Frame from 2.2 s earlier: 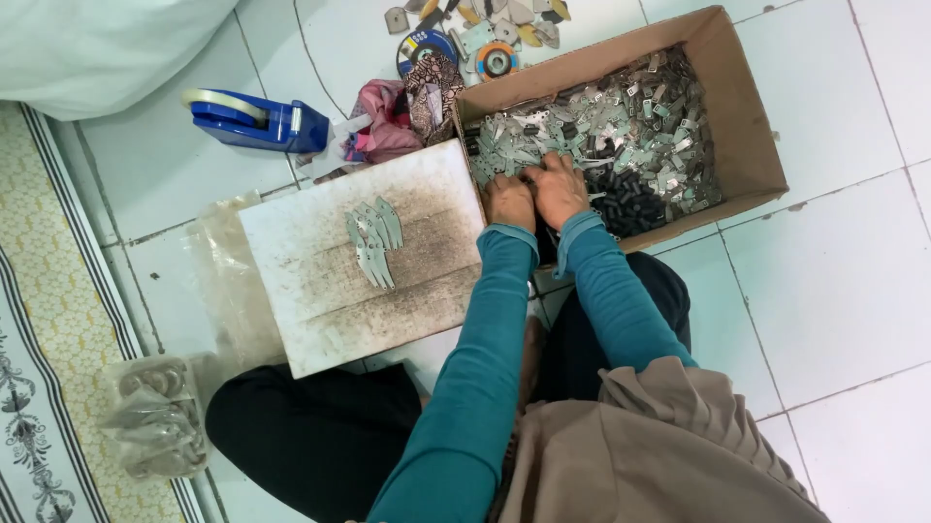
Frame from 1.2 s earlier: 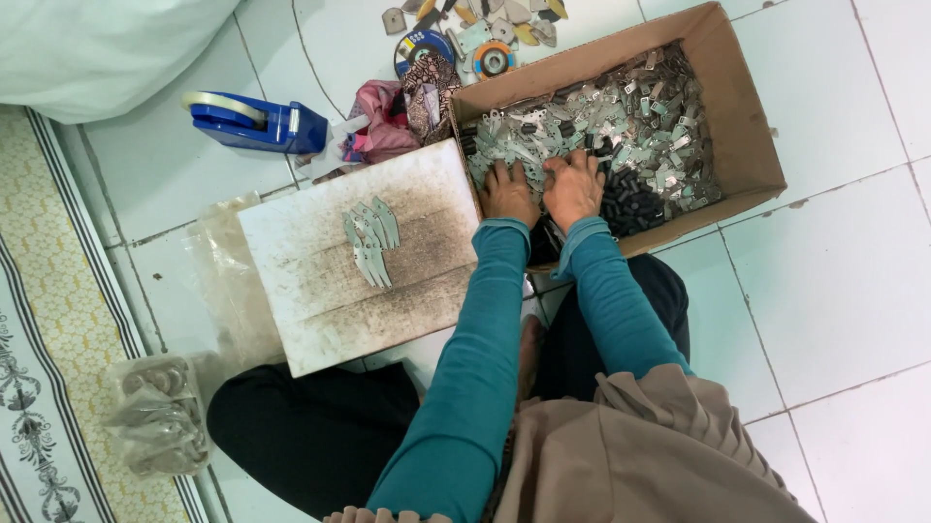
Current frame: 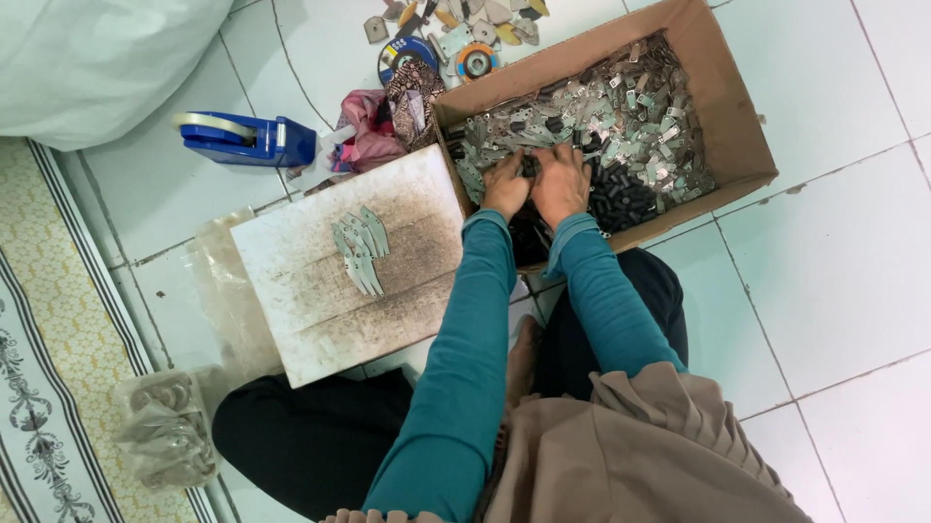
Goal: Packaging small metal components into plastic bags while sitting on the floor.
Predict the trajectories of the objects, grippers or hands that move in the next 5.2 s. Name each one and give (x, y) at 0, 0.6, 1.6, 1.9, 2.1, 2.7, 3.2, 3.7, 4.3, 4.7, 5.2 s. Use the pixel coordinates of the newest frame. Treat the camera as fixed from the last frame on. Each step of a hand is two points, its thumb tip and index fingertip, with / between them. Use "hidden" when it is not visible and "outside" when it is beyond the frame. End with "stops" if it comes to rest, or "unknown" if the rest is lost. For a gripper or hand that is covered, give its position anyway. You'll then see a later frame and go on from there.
flat pointed metal blade: hidden (520, 187) (392, 267) (364, 269) (365, 268) (365, 261) (365, 261) (365, 261) (365, 261) hidden hidden
left hand: (524, 185)/(519, 149) (508, 183)/(512, 154) (400, 280)/(392, 262) (369, 299)/(361, 282) (371, 296)/(365, 280) (385, 284)/(385, 269) (507, 201)/(505, 196) (496, 193)/(494, 197) (503, 188)/(500, 157) (386, 267)/(362, 239) (366, 286)/(359, 267)
right hand: (533, 170)/(535, 160) (527, 158)/(523, 146) (400, 259)/(385, 239) (379, 261)/(365, 239) (376, 260)/(367, 236) (426, 225)/(423, 203) (540, 174)/(537, 163) (517, 185)/(515, 180) (520, 175)/(517, 170) (394, 263)/(388, 254) (382, 265)/(380, 250)

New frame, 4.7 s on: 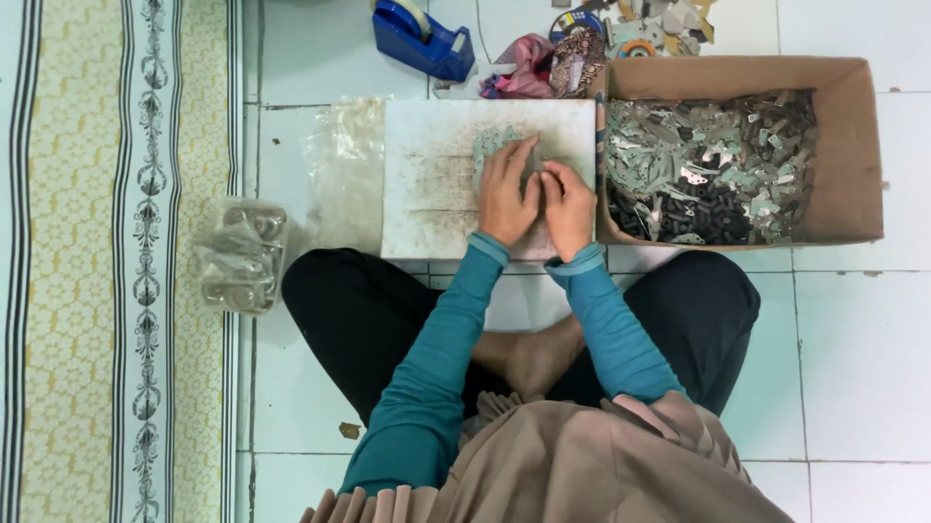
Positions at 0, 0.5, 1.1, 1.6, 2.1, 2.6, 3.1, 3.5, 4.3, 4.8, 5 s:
clear plastic bag: (346, 174) (346, 174) (346, 174) (358, 160) (339, 178) (328, 193) (333, 184) (338, 183) (420, 227) (449, 196) (453, 192)
left hand: (535, 174)/(536, 137) (494, 192)/(496, 173) (409, 194)/(414, 174) (354, 204)/(330, 187) (324, 192)/(320, 190) (266, 175)/(262, 197) (243, 149)/(227, 162) (391, 222)/(384, 196) (398, 204)/(410, 193) (418, 155)/(424, 150) (426, 158)/(430, 155)
right hand: (547, 171)/(545, 162) (513, 181)/(517, 168) (422, 188)/(411, 176) (345, 217)/(328, 210) (358, 207)/(344, 196) (335, 205)/(358, 159) (383, 187)/(385, 188) (405, 198)/(416, 207) (516, 192)/(494, 180) (519, 197)/(524, 186) (525, 166)/(534, 157)

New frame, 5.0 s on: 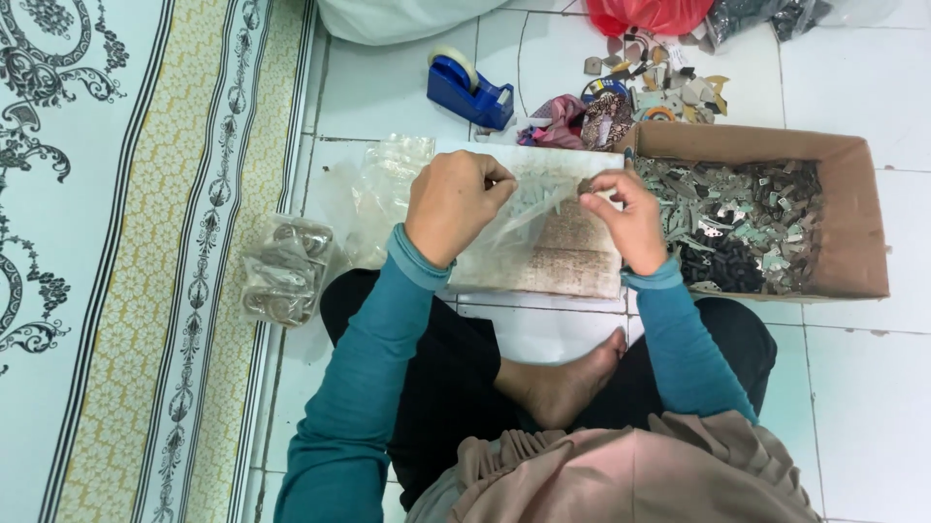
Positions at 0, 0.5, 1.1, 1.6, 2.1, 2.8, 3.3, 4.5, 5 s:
clear plastic bag: (512, 218) (489, 237) (481, 228) (495, 200) (514, 235) (501, 221) (489, 211) (490, 199) (498, 191)
flat pointed metal blade: (586, 186) (514, 206) (467, 259) hidden hidden hidden hidden hidden hidden
flat pointed metal blade: hidden hidden hidden hidden (556, 185) (550, 186) (563, 152) hidden hidden
left hand: (503, 183)/(504, 181) (509, 192)/(509, 191) (482, 178)/(484, 170) (457, 182)/(491, 147) (510, 196)/(517, 169) (484, 183)/(493, 160) (482, 175)/(492, 158) (479, 160)/(496, 150) (466, 162)/(500, 165)
right hand: (575, 201)/(584, 194) (520, 219)/(521, 206) (520, 191)/(487, 184) (545, 177)/(509, 176) (549, 183)/(557, 177) (554, 197)/(560, 191) (568, 155)/(563, 160) (525, 175)/(505, 171) (518, 206)/(532, 214)

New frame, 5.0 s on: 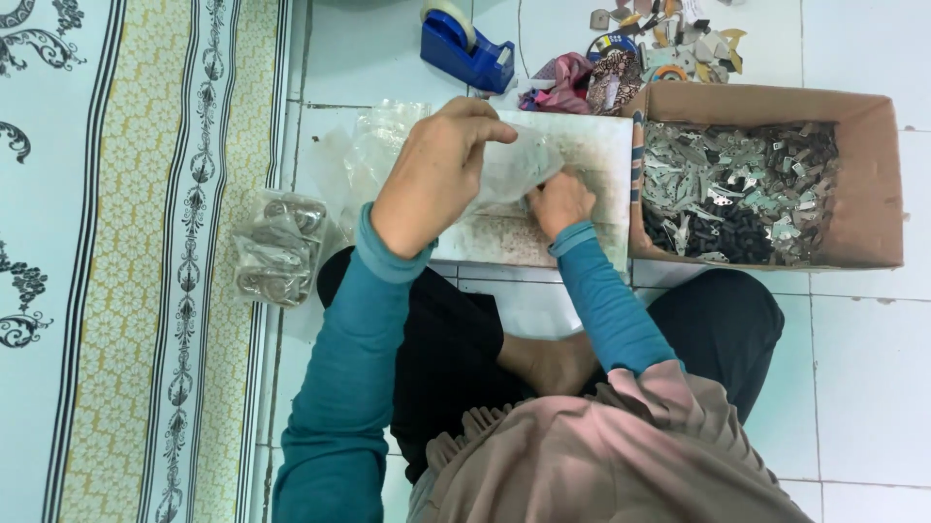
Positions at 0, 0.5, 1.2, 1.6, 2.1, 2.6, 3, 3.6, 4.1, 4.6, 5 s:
clear plastic bag: (512, 169) (493, 184) (498, 191) (500, 193) (503, 176) (501, 163) (533, 161) (532, 142) (514, 143) (514, 130) (488, 143)
flat pointed metal blade: hidden (530, 180) (534, 191) (580, 132) hidden hidden hidden hidden hidden hidden hidden
flat pointed metal blade: hidden hidden hidden hidden hidden hidden hidden (584, 106) (542, 100) hidden hidden
left hand: (473, 135)/(511, 137) (465, 152)/(491, 133) (483, 162)/(512, 135) (480, 168)/(504, 148) (479, 158)/(516, 128) (467, 139)/(498, 106) (490, 157)/(530, 119) (484, 147)/(525, 104) (481, 143)/(517, 109) (472, 118)/(509, 68) (456, 128)/(483, 91)
right hand: (525, 179)/(539, 187) (538, 186)/(552, 174) (545, 185)/(553, 182) (574, 137)/(579, 129) (540, 153)/(537, 132) (536, 155)/(549, 156) (537, 159)/(541, 162) (588, 114)/(587, 98) (547, 106)/(538, 98) (560, 118)/(552, 106) (520, 187)/(531, 183)

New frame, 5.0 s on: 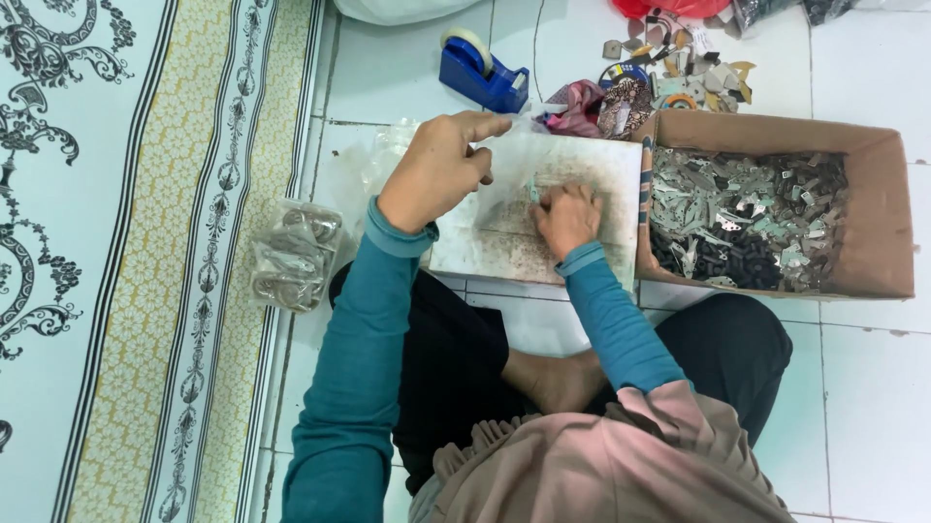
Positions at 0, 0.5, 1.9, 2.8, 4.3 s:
clear plastic bag: (509, 163) (500, 175) (494, 200) (494, 198) (551, 218)
flat pointed metal blade: (534, 193) (535, 182) hidden (607, 123) (583, 199)
left hand: (479, 148)/(507, 114) (467, 150)/(489, 123) (469, 189)/(495, 147) (480, 157)/(519, 118) (533, 197)/(567, 136)
right hand: (536, 206)/(546, 202) (538, 181)/(546, 182) (544, 183)/(545, 178) (596, 113)/(591, 129) (585, 175)/(586, 175)

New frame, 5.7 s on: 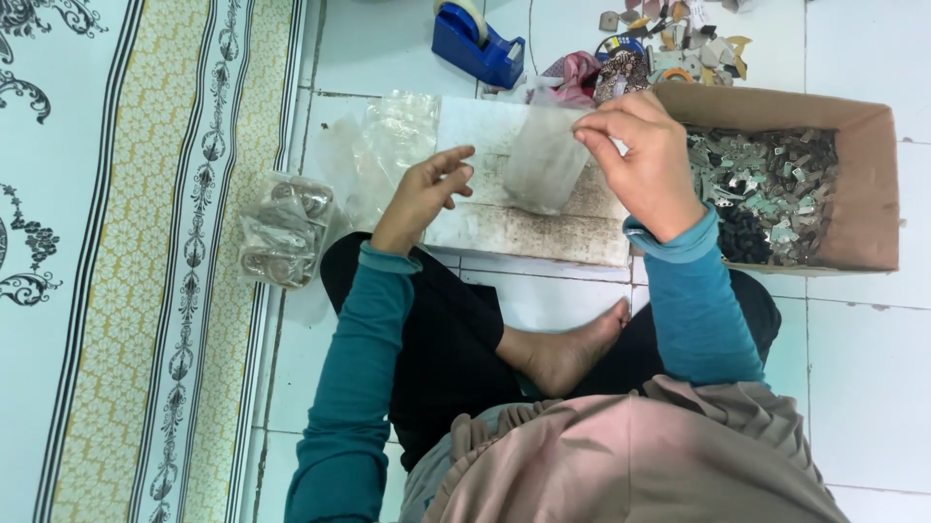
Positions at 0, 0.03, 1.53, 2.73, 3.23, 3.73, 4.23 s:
clear plastic bag: (547, 157) (547, 156) (524, 220) (521, 202) (519, 201) (519, 208) (520, 221)
left hand: (470, 169)/(474, 148) (470, 178)/(475, 158) (491, 171)/(491, 149) (501, 174)/(508, 159) (496, 174)/(506, 158) (496, 174)/(505, 162) (482, 178)/(492, 180)
right hand: (573, 131)/(572, 124) (575, 126)/(574, 119) (542, 187)/(536, 166) (535, 154)/(533, 154) (533, 159)/(532, 158) (535, 158)/(530, 154) (534, 159)/(541, 152)

